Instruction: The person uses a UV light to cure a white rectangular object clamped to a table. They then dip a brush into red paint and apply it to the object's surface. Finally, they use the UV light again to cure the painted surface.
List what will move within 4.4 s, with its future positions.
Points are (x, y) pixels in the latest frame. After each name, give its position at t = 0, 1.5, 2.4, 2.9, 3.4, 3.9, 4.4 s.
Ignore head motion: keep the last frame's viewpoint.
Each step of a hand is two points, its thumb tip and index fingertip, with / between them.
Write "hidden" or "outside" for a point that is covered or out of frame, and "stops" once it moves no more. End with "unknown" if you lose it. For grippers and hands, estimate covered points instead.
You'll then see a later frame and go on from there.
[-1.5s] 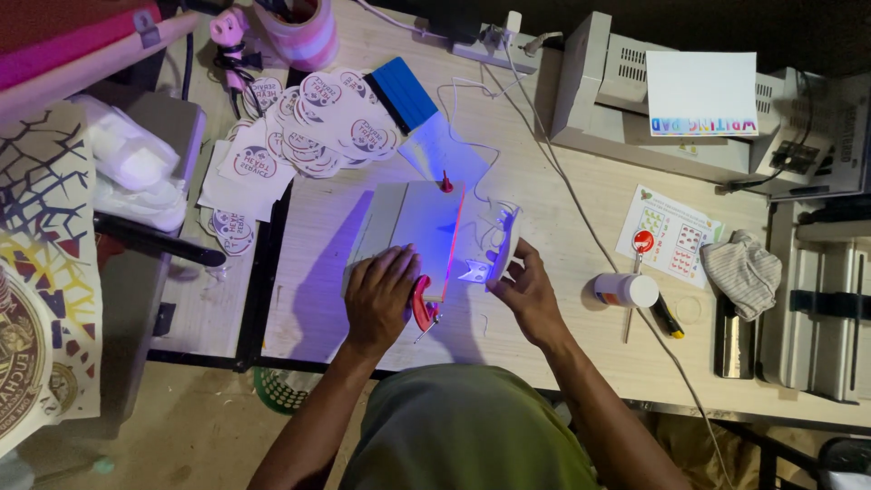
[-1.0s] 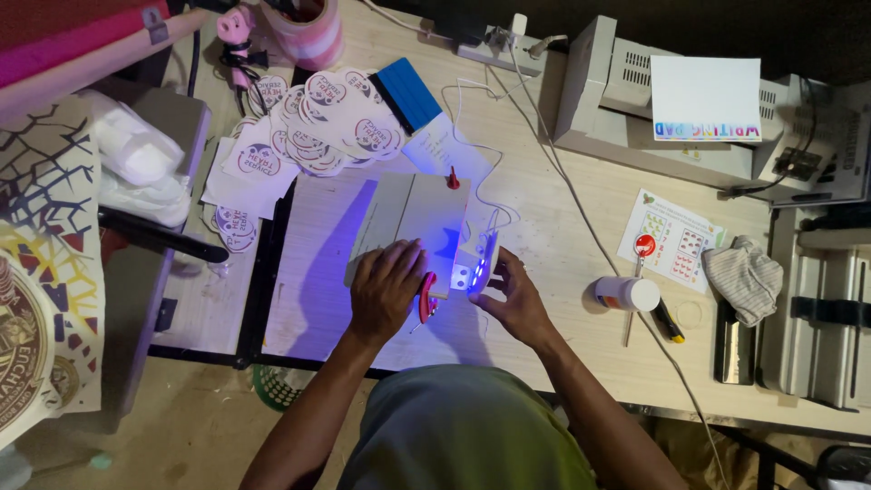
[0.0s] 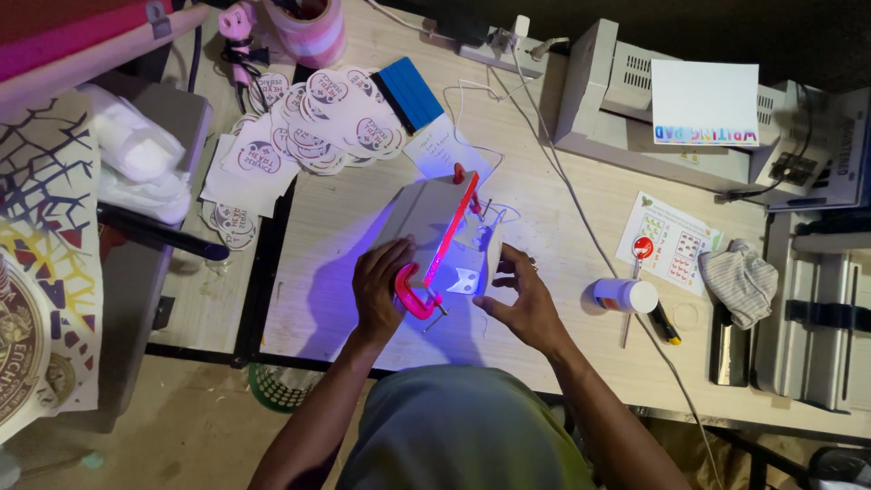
white UV lamp: (486, 259) (501, 253) (457, 259) (452, 254) (450, 253) (455, 245) (481, 229)
white rectangular object with red clamps: (426, 231) (461, 208) (440, 209) stops
left hand: (414, 269)/(412, 249) (438, 246)/(446, 223) (383, 280)/(361, 254) stops
right hand: (476, 302)/(495, 245) (479, 287)/(515, 244) (449, 293)/(480, 247) (444, 285)/(474, 241) (445, 285)/(472, 241) (447, 278)/(479, 235) (463, 264)/(500, 225)

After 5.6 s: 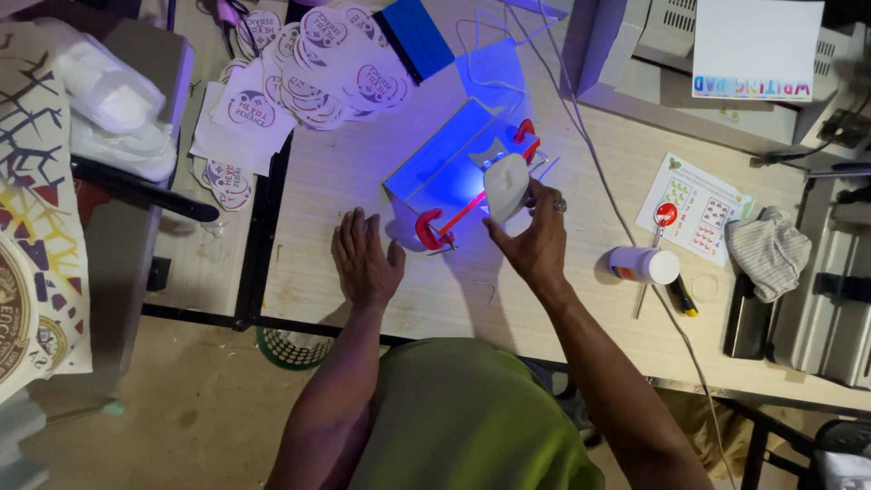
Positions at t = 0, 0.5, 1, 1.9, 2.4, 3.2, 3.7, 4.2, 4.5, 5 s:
white UV lamp: (505, 186) (475, 211) (520, 176) (553, 147) (550, 147) (513, 184) (486, 206) (467, 219) stops
right hand: (485, 223)/(527, 179) (465, 249)/(502, 202) (498, 214)/(542, 171) (526, 183)/(565, 146) (524, 184)/(563, 146) (493, 223)/(531, 179) (471, 244)/(510, 196) (458, 257)/(494, 209) stops

